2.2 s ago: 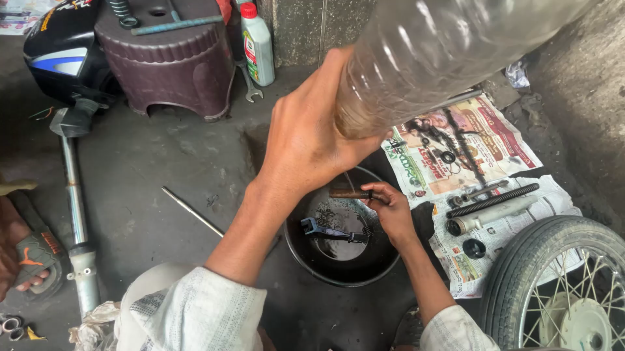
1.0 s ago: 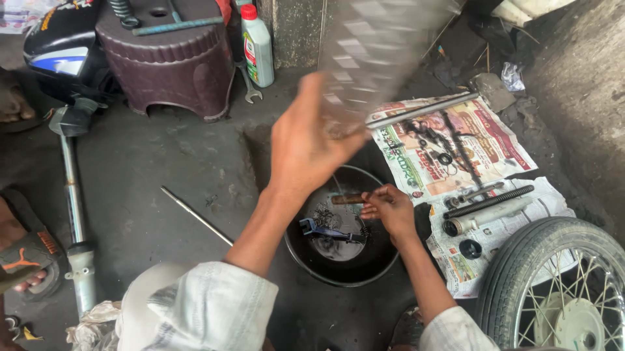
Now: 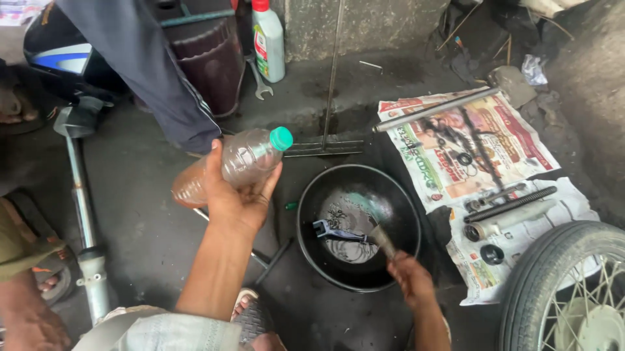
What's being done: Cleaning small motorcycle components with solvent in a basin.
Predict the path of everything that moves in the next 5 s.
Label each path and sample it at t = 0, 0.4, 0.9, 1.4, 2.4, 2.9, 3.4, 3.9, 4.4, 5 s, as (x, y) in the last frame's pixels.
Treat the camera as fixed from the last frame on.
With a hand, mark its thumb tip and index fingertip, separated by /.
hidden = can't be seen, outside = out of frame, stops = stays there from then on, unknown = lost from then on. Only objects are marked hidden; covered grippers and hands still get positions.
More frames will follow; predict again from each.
clear plastic solvent bottle with teal cap: (232, 166) (246, 171) (266, 170) (289, 183) (292, 192) (291, 140) (434, 66) (451, 83) (443, 83) (453, 91)
short rusty metal tube: (383, 241) (393, 272) (465, 181) (493, 159) (502, 159) (510, 159) stops
thin wire retaining ring: (470, 170) (470, 170) (470, 170) (470, 170) (477, 154) hidden hidden hidden hidden hidden
left hand: (214, 142)/(242, 146) (231, 145)/(257, 152) (257, 149)/(278, 160) (283, 166)/(294, 173) (282, 175)/(292, 181) (339, 151)/(302, 149) (430, 140)/(392, 91) (416, 152)/(394, 91) (413, 149)/(385, 90) (420, 152)/(392, 90)
right hand: (400, 261)/(396, 256) (412, 285)/(409, 285) (457, 203)/(462, 202) (472, 183)/(483, 181) (475, 172)/(474, 168) (428, 197)/(428, 186) (398, 205)/(389, 201) (389, 207)/(380, 199) (388, 204)/(382, 190) (389, 199)/(382, 195)

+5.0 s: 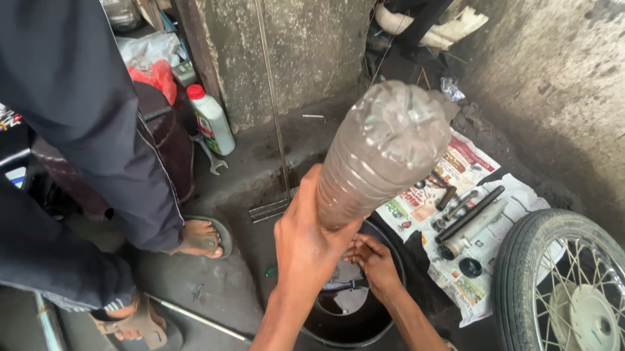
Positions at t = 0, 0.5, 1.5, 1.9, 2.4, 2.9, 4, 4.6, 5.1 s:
clear plastic solvent bottle with teal cap: (379, 154) (391, 154) (396, 153) (403, 154) (402, 150) (404, 153) (394, 152) stops
left hand: (367, 213)/(325, 164) (368, 218)/(333, 164) (363, 220)/(333, 166) (373, 219)/(342, 166) (369, 216)/(339, 162) (371, 213)/(337, 162) (367, 218)/(335, 164) (367, 211)/(333, 159) (366, 213)/(333, 160)
right hand: (359, 240)/(351, 238) (358, 245)/(351, 245) (355, 247)/(349, 245) (354, 253)/(344, 243) (351, 249)/(344, 248) (353, 247)/(347, 245) (350, 253)/(347, 237) (349, 257)/(340, 232) (352, 250)/(339, 235)

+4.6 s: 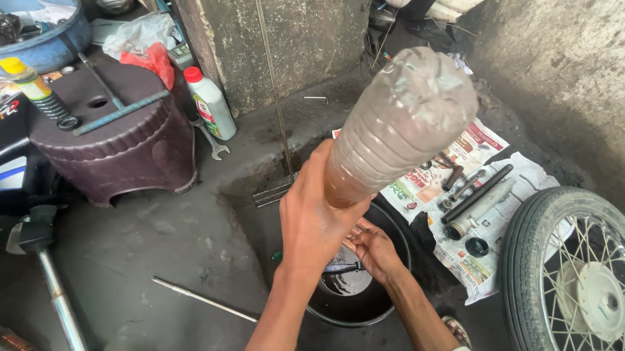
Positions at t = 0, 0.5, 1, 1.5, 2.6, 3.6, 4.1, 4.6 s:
clear plastic solvent bottle with teal cap: (398, 125) (398, 127) (395, 121) (393, 120) (383, 117) (408, 131) stops
left hand: (372, 192)/(334, 138) (371, 194)/(334, 138) (364, 195)/(331, 136) (367, 191)/(329, 135) (362, 187)/(319, 136) (368, 199)/(337, 139) (367, 197)/(336, 139) (373, 199)/(342, 142)
right hand: (354, 240)/(344, 215) (356, 233)/(343, 218) (355, 235)/(341, 220) (355, 232)/(344, 221) (359, 232)/(355, 232) (351, 231)/(342, 227) (351, 235)/(350, 231) (356, 231)/(349, 229)

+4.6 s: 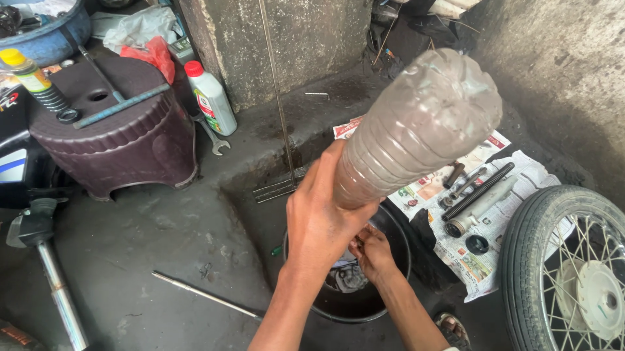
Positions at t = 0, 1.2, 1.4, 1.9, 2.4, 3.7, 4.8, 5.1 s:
clear plastic solvent bottle with teal cap: (415, 127) (365, 114) (235, 208) (204, 211) (215, 204) (262, 189) (256, 172) (254, 166)
small dark metal fork parts: hidden hidden (383, 134) (383, 134) (383, 134) (383, 134) (398, 133) (379, 177)
left hand: (376, 197)/(346, 139) (375, 195)/(332, 141) (269, 179)/(249, 182) (185, 195)/(218, 192) (190, 199)/(220, 198) (226, 200)/(237, 204) unknown
right hand: (358, 229)/(351, 227) (355, 227)/(349, 217) (359, 229)/(346, 224) (386, 208)/(385, 195) (352, 272)/(351, 263) (440, 171)/(444, 163) (408, 145)/(403, 135) (383, 193)/(379, 179)

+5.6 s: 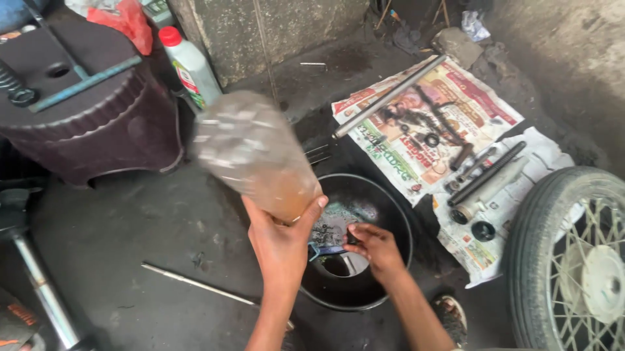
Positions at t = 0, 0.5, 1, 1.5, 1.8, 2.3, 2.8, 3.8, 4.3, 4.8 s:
clear plastic solvent bottle with teal cap: (259, 161) (258, 160) (270, 292) (309, 332) stops
small dark metal fork parts: (353, 237) (349, 238) (355, 248) (364, 263) (358, 264) (375, 252) (382, 259) (382, 261) (383, 251) (378, 242)
blue chain cleaning brush: (329, 250) (329, 250) (329, 250) (329, 250) (329, 250) (329, 250) (328, 256) (346, 267) (339, 278) (340, 273)
left hand: (320, 198)/(266, 179) (318, 204)/(271, 194) (263, 279)/(277, 275) (285, 309)/(306, 315) (270, 311)/(277, 334) (347, 274)/(345, 273) (333, 252)/(333, 266) (360, 270)/(343, 258) (348, 277)/(340, 272) (355, 261)/(346, 258)
right hand: (354, 231)/(349, 226) (351, 232)/(345, 230) (348, 238)/(349, 241) (356, 260)/(353, 254) (353, 262)/(348, 254) (371, 248)/(367, 248) (381, 265)/(380, 255) (379, 258)/(377, 250) (379, 260)/(375, 245) (376, 249)/(368, 236)

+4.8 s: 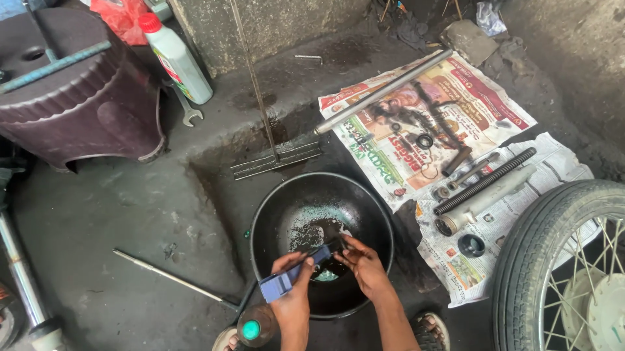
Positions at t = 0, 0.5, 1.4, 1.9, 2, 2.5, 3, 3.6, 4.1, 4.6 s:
small dark metal fork parts: (341, 244) (345, 235) (344, 241) (343, 238) (346, 235) (354, 243) (351, 244) (348, 230) (344, 232) (345, 226)
blue chain cleaning brush: (296, 272) (299, 250) (304, 262) (304, 263) (292, 245) (304, 264) (292, 265) (295, 234) stops
left hand: (309, 261)/(301, 257) (311, 255)/(298, 250) (322, 258)/(319, 252) (322, 259)/(321, 252) (319, 252)/(316, 248) (315, 259)/(312, 251) (308, 255)/(304, 252) (317, 234)/(314, 230) stops
right hand: (345, 252)/(341, 237) (349, 245)/(345, 232) (355, 245)/(347, 233) (355, 242)/(346, 231) (355, 241)/(346, 231) (358, 246)/(352, 230) (354, 242)/(353, 228) (354, 239)/(349, 224) (354, 238)/(349, 225) (357, 230)/(349, 220)

